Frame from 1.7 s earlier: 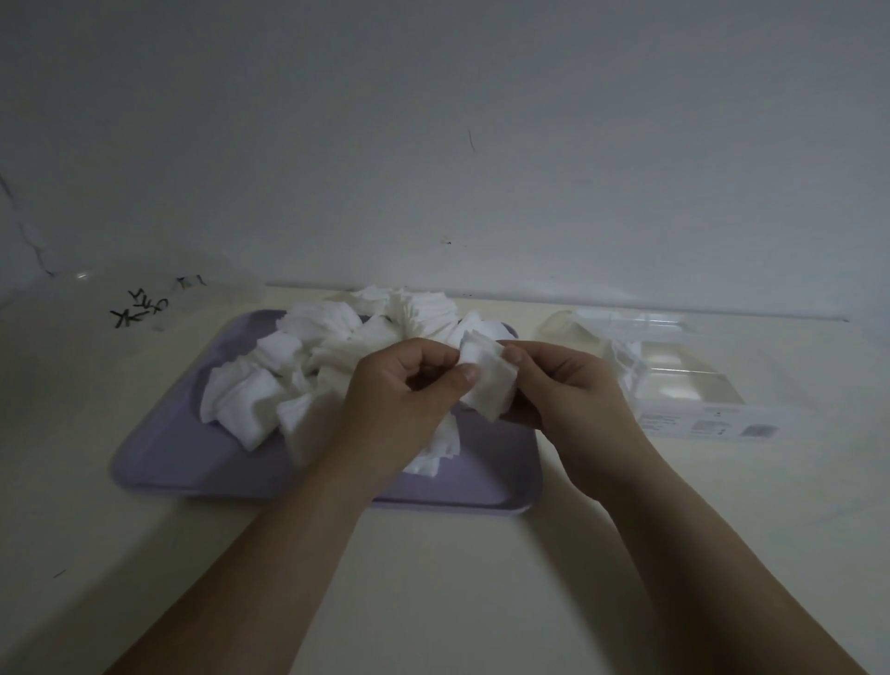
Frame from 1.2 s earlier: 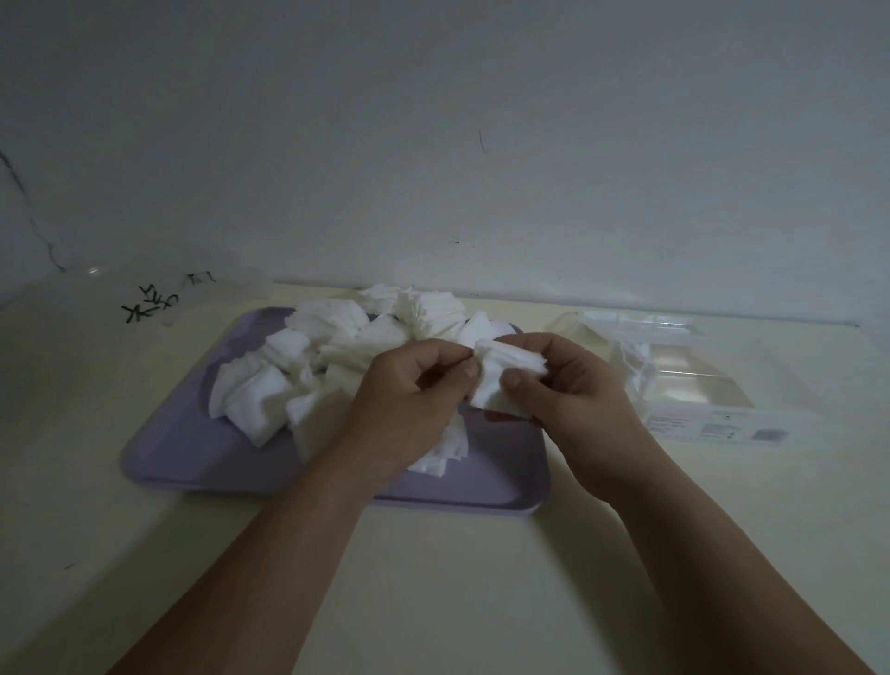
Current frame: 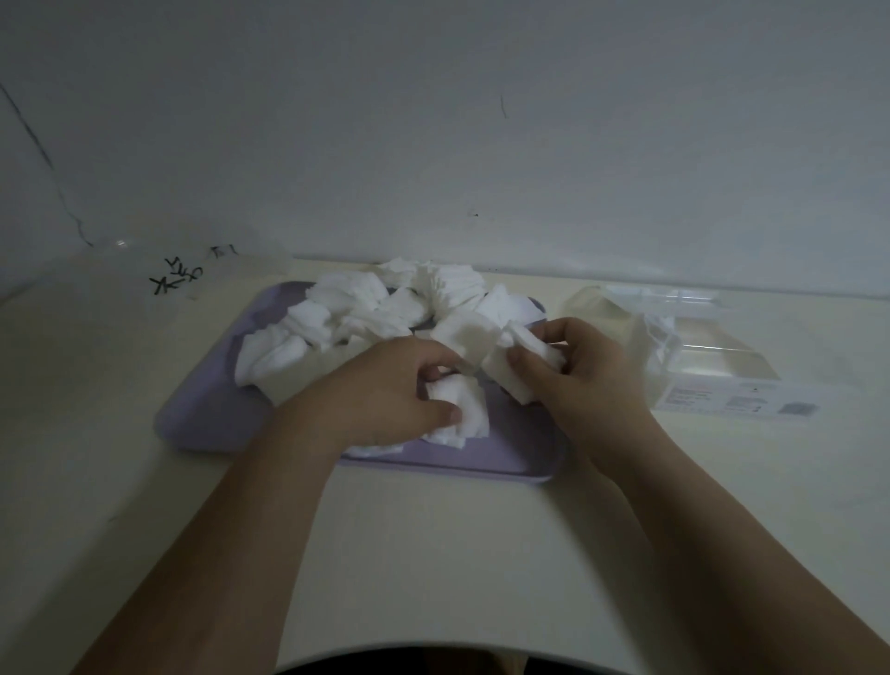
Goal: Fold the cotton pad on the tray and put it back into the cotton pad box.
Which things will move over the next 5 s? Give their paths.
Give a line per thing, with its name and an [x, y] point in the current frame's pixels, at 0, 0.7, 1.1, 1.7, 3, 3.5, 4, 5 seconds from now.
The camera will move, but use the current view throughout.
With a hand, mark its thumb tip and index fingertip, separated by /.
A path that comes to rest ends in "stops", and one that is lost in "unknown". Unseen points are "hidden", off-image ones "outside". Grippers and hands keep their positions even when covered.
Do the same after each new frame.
stack of white cotton pads: [521, 362] [545, 349] [542, 338] [522, 338] [507, 347] [514, 348] [535, 346] [532, 337]
white cotton pad: [459, 404] [483, 327] [492, 351] [503, 354] [501, 345] [507, 349] hidden hidden
white cotton pad: hidden [465, 399] [465, 399] [465, 399] [465, 399] [465, 399] [478, 382] [517, 354]
left hand: [457, 414]/[471, 374] [449, 328]/[453, 305] [489, 346]/[501, 348] [492, 346]/[481, 346] [480, 340]/[493, 331] [475, 332]/[495, 320] [483, 390]/[465, 333] [497, 365]/[494, 351]
right hand: [514, 346]/[525, 347] [530, 331]/[540, 331] [517, 340]/[514, 333] [527, 353]/[511, 327] [524, 336]/[534, 337] [515, 339]/[522, 328] [547, 335]/[555, 326] [528, 344]/[526, 323]

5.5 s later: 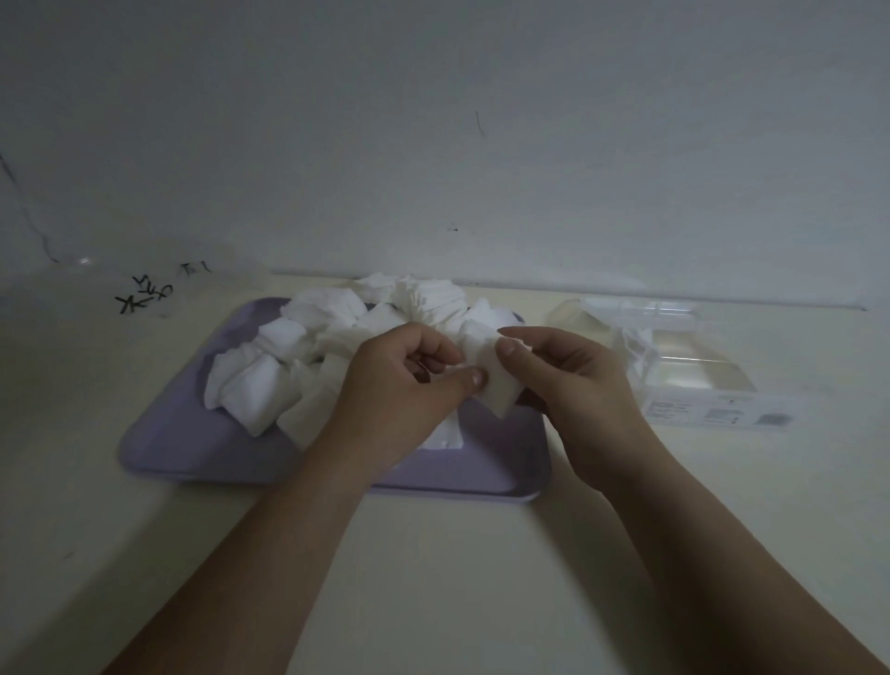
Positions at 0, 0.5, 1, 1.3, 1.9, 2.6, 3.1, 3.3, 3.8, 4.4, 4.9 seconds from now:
stack of white cotton pads: [499, 369] [494, 364] [492, 362] [491, 364] [499, 367] [510, 356] [487, 367] [487, 370] [484, 371] [497, 355] [646, 286]
white cotton pad: [444, 433] [444, 433] [444, 433] [444, 433] [436, 433] [464, 372] [472, 379] [480, 376] hidden hidden hidden
left hand: [479, 377]/[455, 364] [477, 369]/[469, 358] [467, 362]/[458, 362] [468, 361]/[456, 358] [440, 423]/[448, 404] [457, 369]/[456, 352] [470, 381]/[457, 363] [471, 381]/[456, 370] [473, 376]/[452, 338] [476, 364]/[492, 345] [610, 328]/[604, 311]
right hand: [502, 346]/[497, 342] [511, 345]/[502, 349] [521, 337]/[500, 334] [506, 342]/[494, 337] [503, 366]/[512, 330] [495, 368]/[510, 337] [497, 370]/[491, 344] [499, 368]/[493, 342] [489, 383]/[487, 343] [494, 379]/[515, 319] [658, 285]/[661, 293]

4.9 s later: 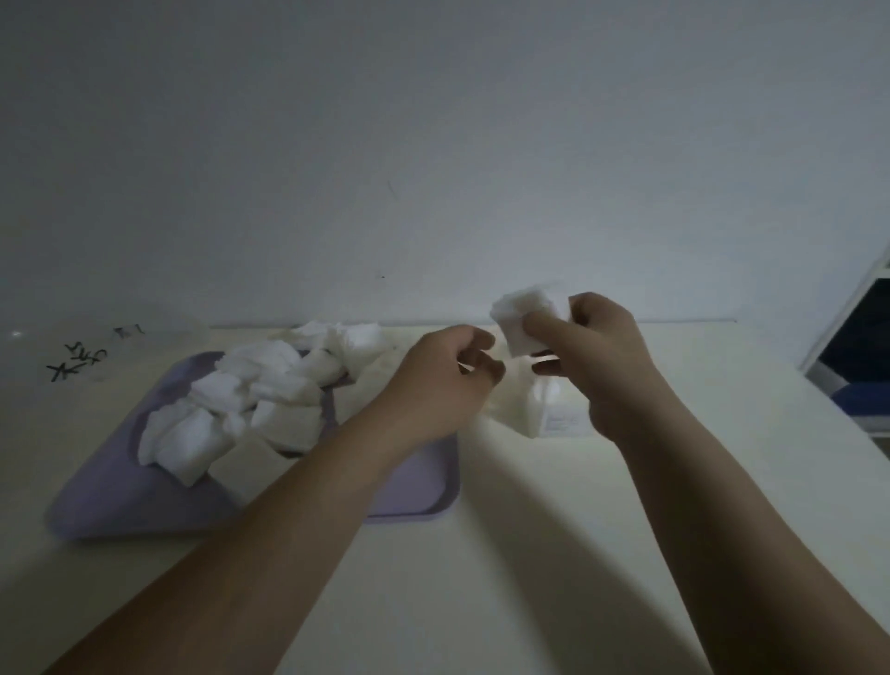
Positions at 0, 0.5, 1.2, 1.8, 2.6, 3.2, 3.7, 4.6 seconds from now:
stack of white cotton pads: [527, 320] [553, 370] [510, 382] [509, 378] stops
stack of white cotton pads: hidden [342, 458] [342, 458] [342, 458] [342, 458] [357, 437] [358, 407] [355, 388]
white cotton pad: hidden [301, 481] [301, 481] [308, 476] [317, 470] [339, 448] [332, 438] [344, 400]
left hand: [501, 357]/[498, 343] [540, 389]/[524, 384] [503, 386]/[494, 386] [453, 403]/[456, 392] [327, 485]/[308, 447] [356, 455]/[342, 426] [344, 441]/[325, 434] [330, 395]/[327, 388]
right hand: [529, 320]/[538, 325] [562, 374]/[594, 383] [499, 355]/[524, 396] [492, 337]/[512, 356] [377, 431]/[398, 414] [374, 422]/[366, 399] [385, 407]/[393, 400] [363, 399]/[369, 395]

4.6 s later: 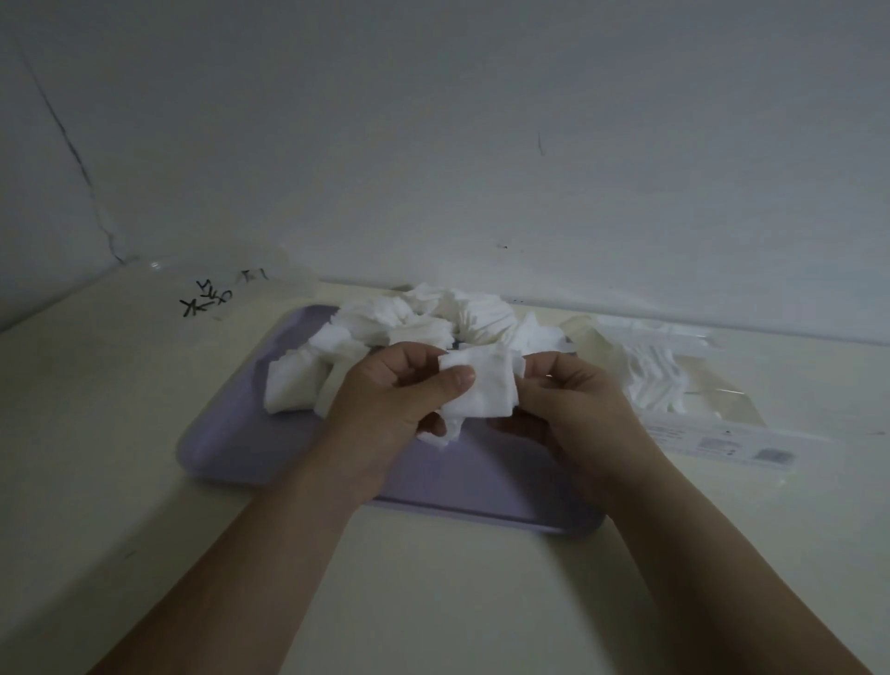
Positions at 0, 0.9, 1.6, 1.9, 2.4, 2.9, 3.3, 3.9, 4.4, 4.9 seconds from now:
stack of white cotton pads: [512, 376] [485, 395] [487, 393] [495, 398] [500, 407] [510, 396] [495, 396] [489, 398] [494, 396] [498, 395]
white cotton pad: [441, 430] [441, 430] [441, 430] [441, 430] [436, 436] [458, 395] [474, 398] hidden hidden hidden
left hand: [465, 375]/[458, 367] [478, 389]/[470, 378] [468, 386]/[457, 390] [419, 369]/[417, 370] [440, 418]/[419, 378] [448, 365]/[453, 364] [457, 389]/[458, 367] [469, 388]/[475, 374] [471, 377]/[481, 362] [487, 405]/[469, 350]
right hand: [502, 386]/[504, 382] [501, 361]/[483, 390] [494, 370]/[476, 377] [498, 387]/[492, 377] [505, 412]/[501, 361] [506, 392]/[511, 354] [493, 392]/[494, 356] [472, 412]/[477, 362] [470, 414]/[473, 370] [501, 403]/[489, 341]

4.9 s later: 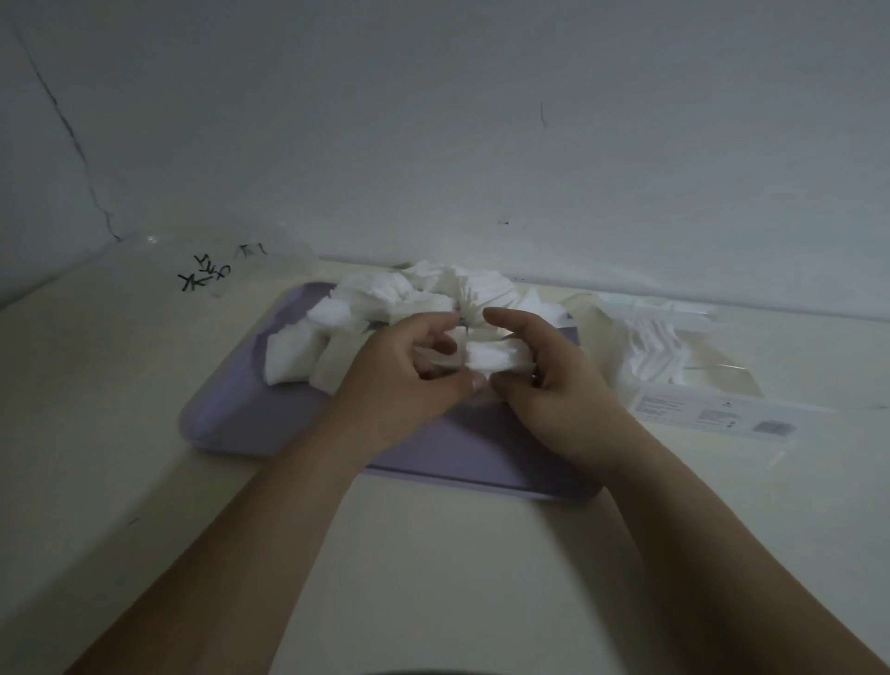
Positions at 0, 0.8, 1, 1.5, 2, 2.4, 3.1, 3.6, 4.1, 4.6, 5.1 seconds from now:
stack of white cotton pads: [496, 363] [478, 373] [467, 373] [484, 372] [489, 369] [492, 357] [469, 373] [483, 375] [490, 368] [506, 356] [514, 348]
white cotton pad: hidden hidden hidden [404, 381] [390, 344] [452, 366] [460, 376] hidden hidden hidden hidden
white cotton pad: hidden hidden hidden [418, 358] [418, 358] [418, 358] [418, 358] [418, 358] [406, 348] [466, 351] [457, 350]
left hand: [486, 376]/[468, 322] [470, 381]/[468, 384] [430, 359]/[437, 336] [407, 379]/[404, 364] [395, 321]/[389, 296] [449, 342]/[462, 330] [466, 373]/[456, 358] [399, 332]/[393, 326] [399, 332]/[394, 323] [444, 350]/[442, 328] [454, 360]/[450, 332]
right hand: [500, 375]/[488, 314] [479, 379]/[473, 327] [479, 371]/[477, 332] [492, 363]/[493, 333] [497, 359]/[500, 325] [481, 358]/[493, 321] [490, 368]/[476, 341] [488, 383]/[487, 336] [497, 370]/[487, 337] [482, 364]/[489, 332] [503, 339]/[508, 317]

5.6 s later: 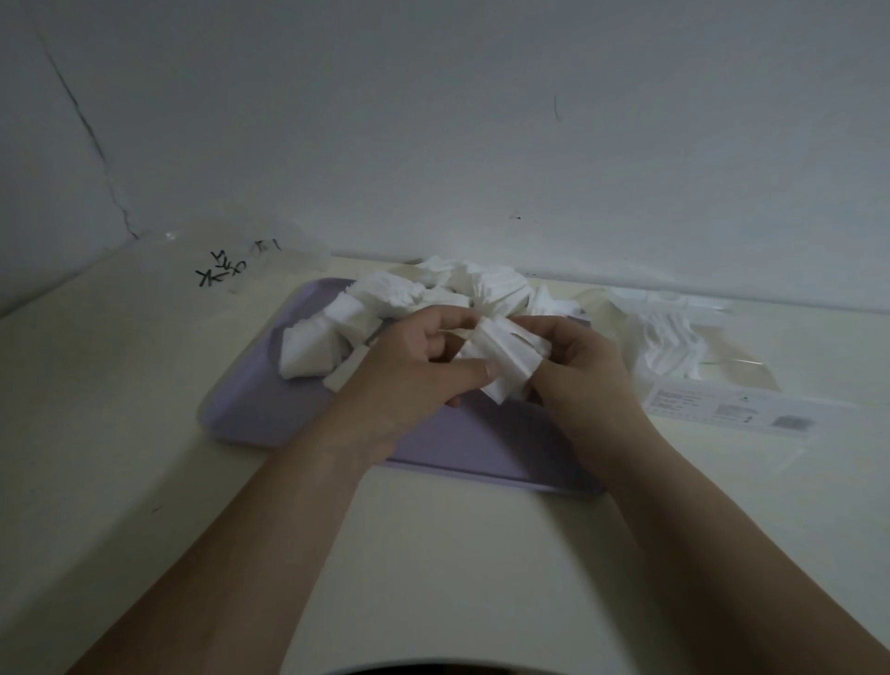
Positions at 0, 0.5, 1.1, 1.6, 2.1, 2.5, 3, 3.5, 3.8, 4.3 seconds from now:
stack of white cotton pads: [526, 351] [530, 348] [520, 349] [502, 353] [499, 357] [500, 355] [501, 352] [516, 344] [507, 347] [488, 367]
white cotton pad: [499, 358] [482, 362] [498, 356] [490, 358] [492, 363] [493, 360] [490, 356] [493, 359] [503, 349] hidden
left hand: [495, 369]/[484, 323] [478, 368]/[467, 331] [477, 357]/[488, 315] [474, 354]/[468, 311] [483, 355]/[469, 334] [482, 353]/[468, 342] [470, 342]/[461, 338] [474, 353]/[470, 328] [476, 339]/[477, 332] [488, 396]/[472, 342]
right hand: [512, 359]/[507, 332] [520, 332]/[520, 321] [511, 358]/[512, 321] [512, 337]/[503, 321] [523, 330]/[502, 323] [518, 335]/[501, 320] [522, 340]/[504, 325] [531, 336]/[518, 326] [523, 337]/[516, 321] [509, 389]/[489, 333]

